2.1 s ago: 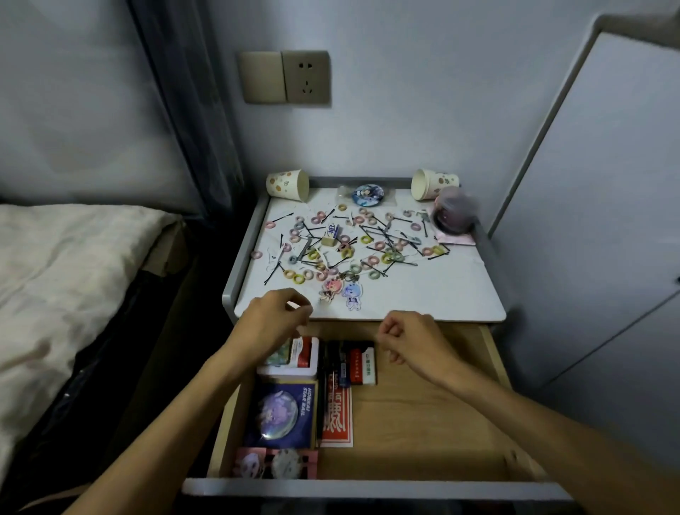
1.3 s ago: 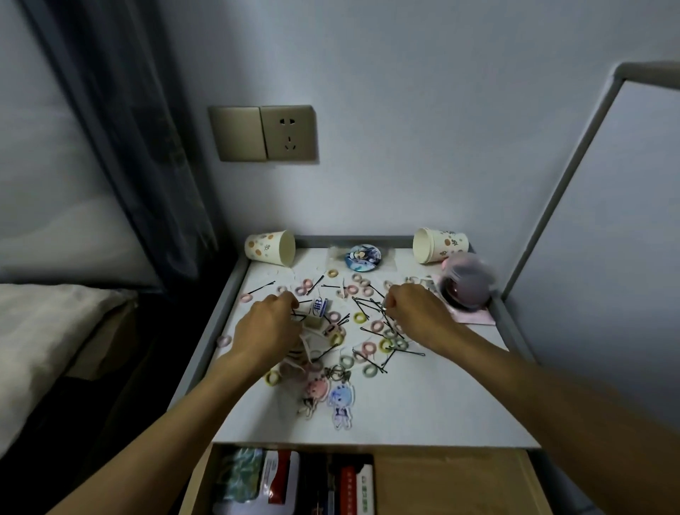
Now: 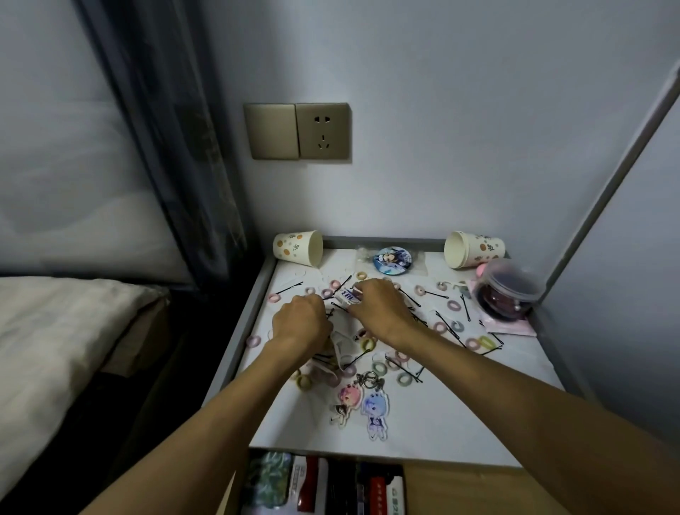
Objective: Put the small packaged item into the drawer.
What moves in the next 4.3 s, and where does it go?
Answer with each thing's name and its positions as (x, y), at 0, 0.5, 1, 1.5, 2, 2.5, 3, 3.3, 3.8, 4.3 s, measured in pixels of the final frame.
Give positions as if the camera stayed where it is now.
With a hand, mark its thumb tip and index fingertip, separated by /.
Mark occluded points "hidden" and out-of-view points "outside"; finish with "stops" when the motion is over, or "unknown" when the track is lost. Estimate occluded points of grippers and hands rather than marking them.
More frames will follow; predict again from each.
white and blue wrapped eraser: (350, 296) (364, 382) outside outside stops
silver nail clipper: hidden (317, 330) outside outside outside outside outside outside outside (417, 497)
left hand: (318, 317)/(310, 308) (322, 349)/(322, 348) (357, 505)/outside outside outside outside outside outside (272, 493)/(255, 481) (272, 491)/(260, 477)
right hand: (350, 302)/(356, 304) (372, 398)/(370, 380) outside outside outside outside outside outside outside outside

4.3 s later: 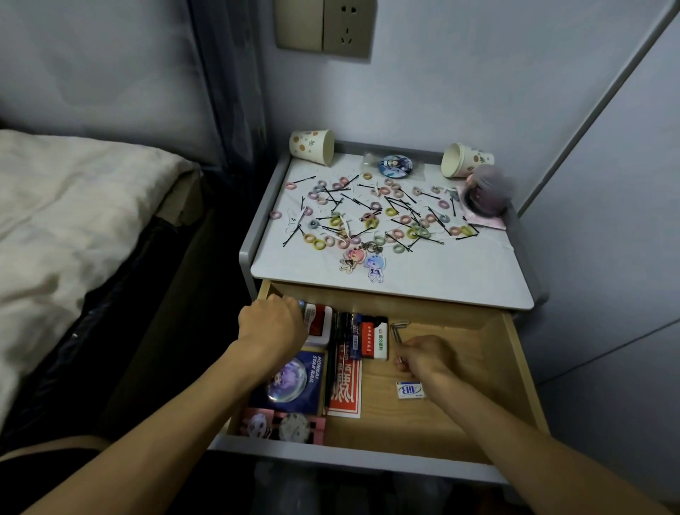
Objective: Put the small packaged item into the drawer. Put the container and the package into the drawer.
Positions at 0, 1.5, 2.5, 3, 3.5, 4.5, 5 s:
white and blue wrapped eraser: (410, 391) (405, 344) (398, 337) stops
round blue anime badge: (395, 166) (395, 166) (395, 166) (395, 166) (408, 160) (396, 191) (292, 287)
round translucent plastic container: (488, 191) (488, 191) (488, 191) (492, 187) (487, 179) (432, 209) (324, 304)
left hand: (296, 309)/(285, 304) (300, 310)/(288, 306) (367, 296)/(359, 299) (414, 186)/(416, 190) (414, 162)/(400, 152) (399, 177)/(405, 185) (296, 274)/(313, 281)
right hand: (401, 345)/(399, 348) (398, 338)/(409, 354) (439, 301)/(438, 296) (482, 183)/(510, 154) (476, 179)/(511, 146) (413, 244)/(445, 159) (321, 302)/(319, 270)

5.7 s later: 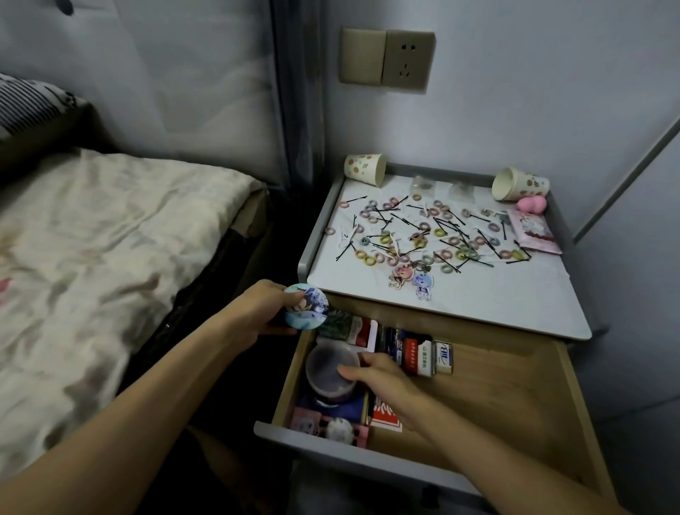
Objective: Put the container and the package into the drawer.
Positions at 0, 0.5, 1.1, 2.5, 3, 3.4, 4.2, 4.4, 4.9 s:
round blue anime badge: (305, 307) (317, 322) (328, 340) (329, 368) stops
round translucent plastic container: (333, 372) (329, 374) (329, 390) stops
flat pink packet: (533, 230) (533, 230) (533, 230) (533, 230) (533, 230) (533, 230) (527, 223) (535, 207) (501, 246)
pink makeup sponge: (531, 204) (531, 204) (531, 204) (531, 204) (531, 204) (530, 205) (528, 205) (536, 191) (498, 229)
left hand: (304, 298)/(307, 305) (314, 320)/(314, 318) (319, 321)/(319, 322) (434, 226)/(430, 236) (481, 186)/(481, 185) (523, 221)/(512, 203) (506, 198)/(496, 186) (458, 186)/(452, 180) (429, 259)/(408, 249)
right hand: (338, 372)/(337, 367) (333, 375)/(341, 353) (316, 365)/(326, 299) (492, 250)/(493, 243) (525, 220)/(535, 213) (533, 209)/(536, 191) (530, 196)/(524, 193) (531, 185)/(529, 186) (497, 223)/(496, 224)

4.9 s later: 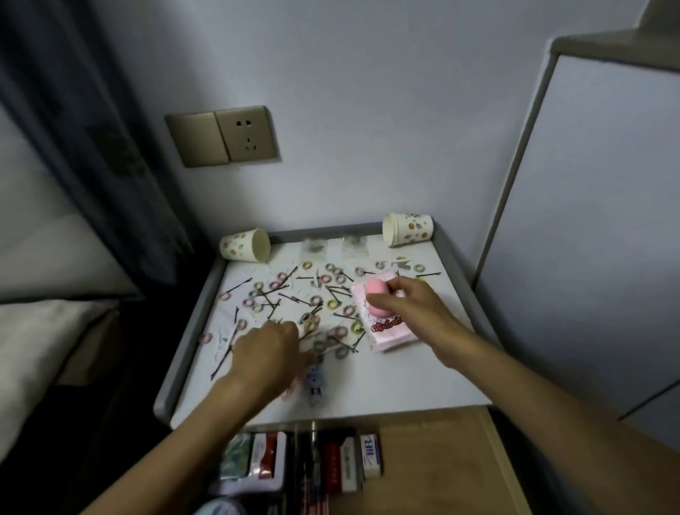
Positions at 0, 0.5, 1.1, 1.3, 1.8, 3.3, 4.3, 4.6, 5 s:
flat pink packet: (385, 316) (389, 379) (400, 375) (402, 374) (400, 392) (426, 473) (444, 463) stops
pink makeup sponge: (378, 296) (381, 358) (394, 355) (397, 354) (394, 374) (423, 470) hidden hidden (459, 437)
pink and blue cartoon keychains: (308, 382) (323, 370) (309, 384) (318, 382) (316, 384) (330, 470) (329, 480) (328, 483) (341, 486)
left hand: (316, 350)/(290, 343) (328, 385)/(294, 358) (325, 377)/(301, 369) (333, 383)/(312, 362) (330, 378)/(302, 357) (354, 466)/(342, 453) (333, 448)/(336, 454) (331, 451)/(334, 458) (338, 455)/(337, 458)
right hand: (370, 296)/(373, 292) (372, 362)/(375, 356) (386, 354)/(385, 349) (390, 352)/(388, 348) (385, 372)/(384, 364) (410, 488)/(411, 432) (454, 462)/(447, 432) (464, 480)/(448, 432) (359, 459)/(354, 457)

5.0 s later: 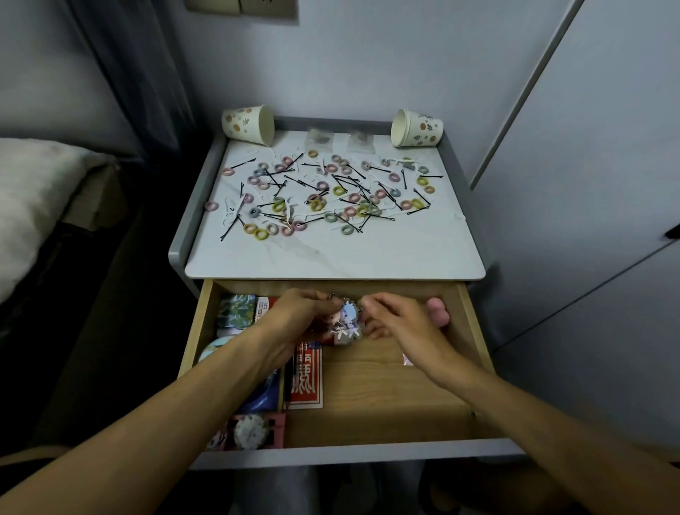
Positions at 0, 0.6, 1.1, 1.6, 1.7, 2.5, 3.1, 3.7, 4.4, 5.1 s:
pink and blue cartoon keychains: (346, 321) (340, 353) (328, 365) stops
small clear plastic bag: (319, 139) (319, 139) (319, 139) (319, 139) (319, 139) (319, 139) (325, 135) (324, 147) (338, 201) (332, 309)
small clear plastic bag: (360, 141) (360, 141) (360, 141) (360, 141) (360, 141) (360, 141) (353, 136) (349, 140) (352, 196) (352, 313)
left hand: (342, 306)/(341, 307) (335, 320)/(336, 316) (325, 337)/(329, 326) (327, 337)/(328, 324) (328, 335)/(329, 324) (333, 204)/(331, 210) (324, 125)/(319, 123) (318, 133)/(315, 123) (336, 185)/(343, 201) (342, 277)/(340, 300)
right hand: (363, 305)/(356, 307) (335, 363)/(339, 350) (325, 370)/(336, 363) (335, 365)/(347, 365) (342, 358)/(351, 365) (388, 230)/(385, 236) (350, 136)/(359, 131) (352, 140)/(351, 128) (354, 194)/(357, 176) (359, 287)/(356, 294)

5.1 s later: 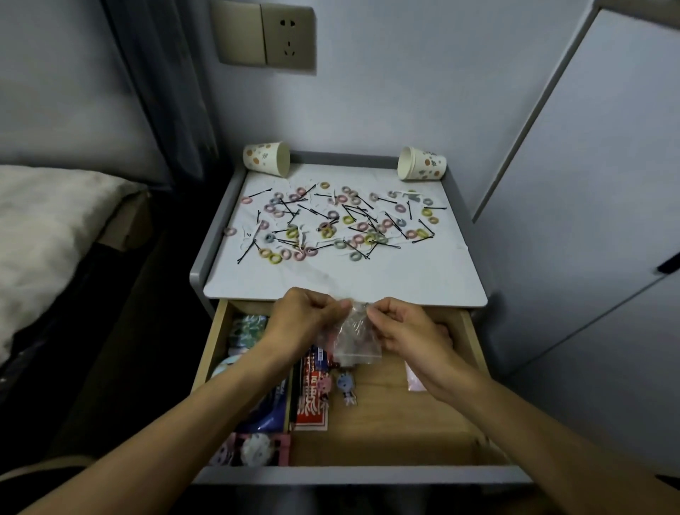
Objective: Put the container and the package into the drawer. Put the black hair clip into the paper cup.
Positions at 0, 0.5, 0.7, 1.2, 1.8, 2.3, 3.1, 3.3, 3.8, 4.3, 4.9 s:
small clear plastic bag: (340, 331) (333, 345) (328, 349) (342, 346) (356, 363) (361, 359) (390, 345) (390, 346) (399, 337) hidden hidden
small clear plastic bag: (359, 336) (397, 355) (389, 349) hidden hidden hidden hidden hidden (402, 345) hidden hidden
left hand: (350, 301)/(349, 323) (328, 333)/(336, 329) (324, 337)/(332, 331) (336, 347)/(347, 316) (347, 329)/(347, 340) (354, 348)/(352, 344) (338, 329)/(345, 332) (332, 319)/(343, 324) (370, 197)/(378, 202) (416, 150)/(410, 156) (382, 137)/(382, 144)
right hand: (366, 311)/(363, 318) (399, 349)/(398, 347) (391, 343)/(385, 341) (367, 332)/(362, 334) (364, 341)/(361, 338) (363, 357)/(362, 346) (389, 348)/(391, 338) (395, 340)/(395, 332) (431, 209)/(432, 194) (417, 174)/(420, 143) (419, 176)/(419, 150)

